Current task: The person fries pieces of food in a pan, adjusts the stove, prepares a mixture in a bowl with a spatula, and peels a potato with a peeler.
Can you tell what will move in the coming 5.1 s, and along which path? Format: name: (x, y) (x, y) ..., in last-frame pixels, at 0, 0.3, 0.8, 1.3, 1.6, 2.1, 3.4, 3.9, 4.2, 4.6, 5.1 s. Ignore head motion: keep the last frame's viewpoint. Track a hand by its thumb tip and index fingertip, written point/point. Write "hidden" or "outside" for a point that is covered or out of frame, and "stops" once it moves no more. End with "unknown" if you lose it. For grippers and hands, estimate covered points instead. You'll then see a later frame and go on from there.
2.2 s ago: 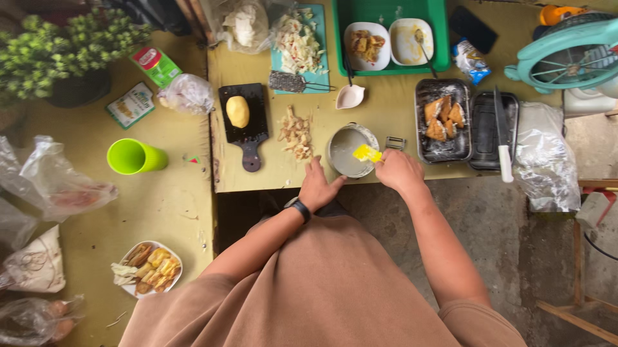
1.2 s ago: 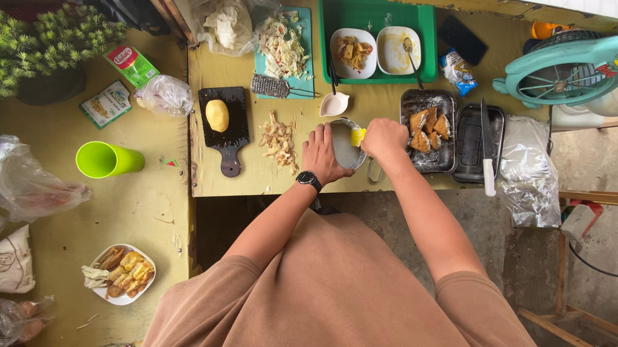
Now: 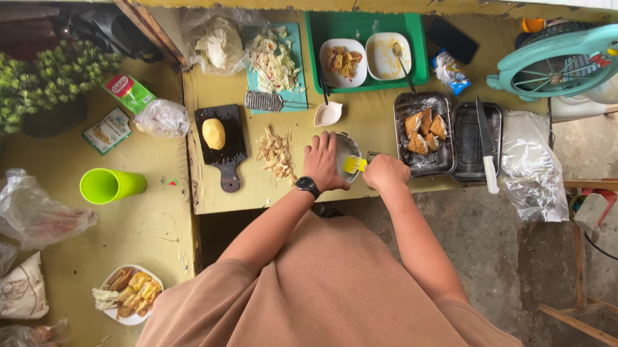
yellow plastic spatula: (356, 165) (352, 161) (347, 169) (357, 173) (358, 166) (357, 159) (353, 157) (338, 147) (353, 145) (337, 143) (337, 147)
left hand: (346, 186)/(330, 130) (322, 164)/(303, 156) (316, 168)/(313, 178) (329, 180)/(302, 161) (331, 177)/(309, 152) (326, 175)/(312, 151) (321, 174)/(317, 148) (321, 173)/(319, 144) (325, 163)/(316, 144) (325, 161)/(320, 146) (328, 166)/(317, 146)
right hand: (366, 167)/(377, 169) (363, 171)/(372, 174) (359, 180)/(364, 187) (366, 187)/(370, 188) (364, 187)/(367, 187) (365, 177)/(371, 178) (367, 152)/(367, 147) (348, 145)/(357, 137) (365, 147)/(376, 142) (354, 141)/(355, 141) (353, 142)/(353, 143)

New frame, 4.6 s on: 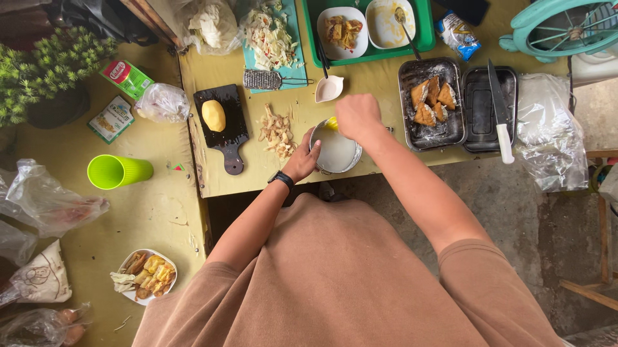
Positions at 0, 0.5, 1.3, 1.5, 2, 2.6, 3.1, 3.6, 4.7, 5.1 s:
yellow plastic spatula: (332, 123) (332, 127) (333, 144) (351, 137) (329, 127) (338, 124) hidden hidden (352, 137) (337, 147)
left hand: (320, 142)/(316, 128) (323, 147)/(312, 128) (329, 152)/(308, 123) (333, 153)/(304, 129) (317, 153)/(317, 131) (318, 157)/(310, 131) (317, 155)/(311, 130) (318, 154)/(316, 136) (317, 152)/(308, 144) (320, 156)/(307, 147)
right hand: (349, 121)/(350, 120) (348, 121)/(348, 122) (348, 146)/(354, 148) (364, 141)/(373, 144) (348, 124)/(348, 124) (354, 122)/(355, 124) (335, 132)/(337, 133) (324, 134)/(326, 135) (373, 129)/(376, 125) (349, 144)/(360, 137)

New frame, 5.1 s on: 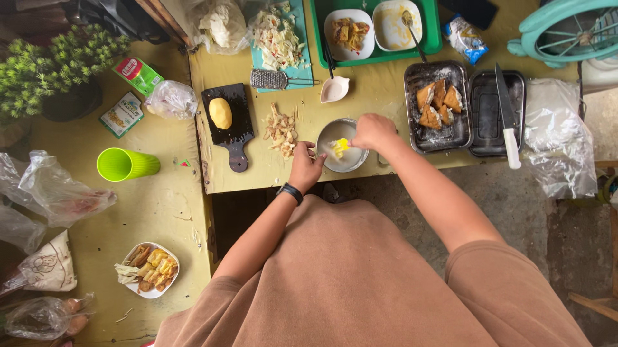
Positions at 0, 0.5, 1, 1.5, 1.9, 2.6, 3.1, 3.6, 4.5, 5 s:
metal pot with white batter: (343, 146) (346, 143) (346, 145) (341, 140) (343, 141) (306, 155) (185, 212) (136, 210) (131, 199) (131, 199)
yellow plastic spatula: (342, 147) (352, 150) (362, 145) (354, 152) (347, 157) (312, 169) (198, 211) (147, 202) (137, 191) (137, 191)
metal peeler: (382, 158) (382, 158) (382, 158) (382, 158) (382, 158) (382, 158) (382, 158) (382, 158) (411, 106) (419, 90)
left hand: (325, 155)/(312, 146) (352, 176)/(351, 143) (340, 160)/(330, 146) (322, 146)/(317, 153) (322, 147)/(319, 156) (291, 170)/(291, 173) (195, 229)/(198, 231) (155, 230)/(164, 226) (305, 154)/(306, 158) (322, 155)/(324, 159)
right hand: (354, 144)/(366, 137) (361, 155)/(373, 153) (375, 148)/(382, 147) (368, 133)/(368, 135) (361, 161)/(362, 159) (331, 161)/(344, 156) (239, 175)/(248, 173) (258, 185)/(267, 177) (388, 156)/(391, 155) (384, 136)/(389, 134)

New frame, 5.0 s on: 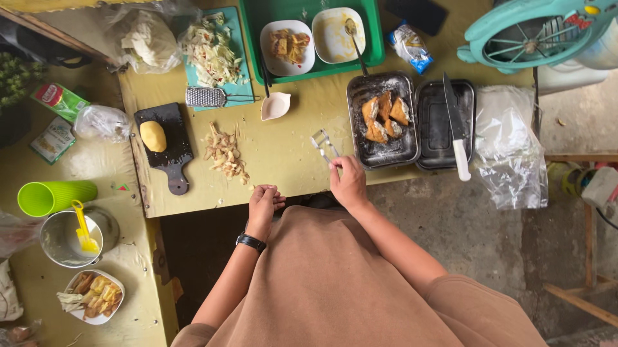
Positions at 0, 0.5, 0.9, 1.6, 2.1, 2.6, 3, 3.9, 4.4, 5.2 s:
metal peeler: (325, 147) (309, 27) (313, 35) outside stops
left hand: (273, 187)/(275, 190) (253, 179)/(256, 183) (240, 178)/(244, 180) (314, 174)/(311, 178) (441, 238)/(432, 236) (460, 213)/(449, 211) (393, 195)/(387, 198) (362, 338)/(366, 336) outside outside
right hand: (332, 167)/(335, 166) (318, 44)/(321, 42) (326, 34)/(325, 25) (364, 201)/(366, 199) (454, 254)/(457, 251) (453, 229)/(453, 224) (430, 206)/(428, 199) (391, 345)/(381, 340) outside outside

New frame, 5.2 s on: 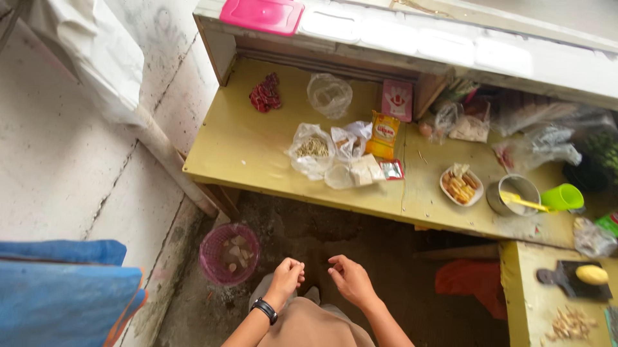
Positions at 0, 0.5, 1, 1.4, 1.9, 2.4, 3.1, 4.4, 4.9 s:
red checkered cloth: (266, 93) (266, 93) (259, 91) (344, 125) (447, 307) outside outside outside outside
left hand: (301, 262)/(300, 268) (249, 142)/(242, 140) (258, 111)/(251, 104) (327, 136)/(328, 142) (430, 296)/(424, 289) outside outside outside outside
right hand: (331, 270)/(332, 262) (324, 212)/(326, 208) (334, 190)/(338, 187) (345, 194)/(348, 193) (426, 322)/(422, 329) outside outside outside outside

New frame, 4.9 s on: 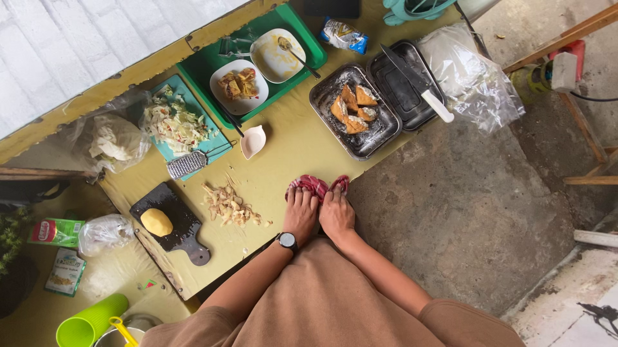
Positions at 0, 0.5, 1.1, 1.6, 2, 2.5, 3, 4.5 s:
red checkered cloth: (317, 186) (327, 180) (361, 176) (453, 148) (458, 32) (441, 40) (456, 38) hidden
left hand: (315, 208)/(312, 200) (319, 184)/(316, 179) (360, 187)/(344, 184) (444, 146)/(437, 135) (456, 40)/(451, 26) (443, 61)/(438, 54) outside/(451, 3) outside
right hand: (321, 201)/(333, 192) (336, 189)/(343, 166) (375, 186)/(366, 171) (460, 159)/(465, 134) (513, 130)/(507, 118) (529, 114)/(524, 109) (561, 90)/(556, 88) outside

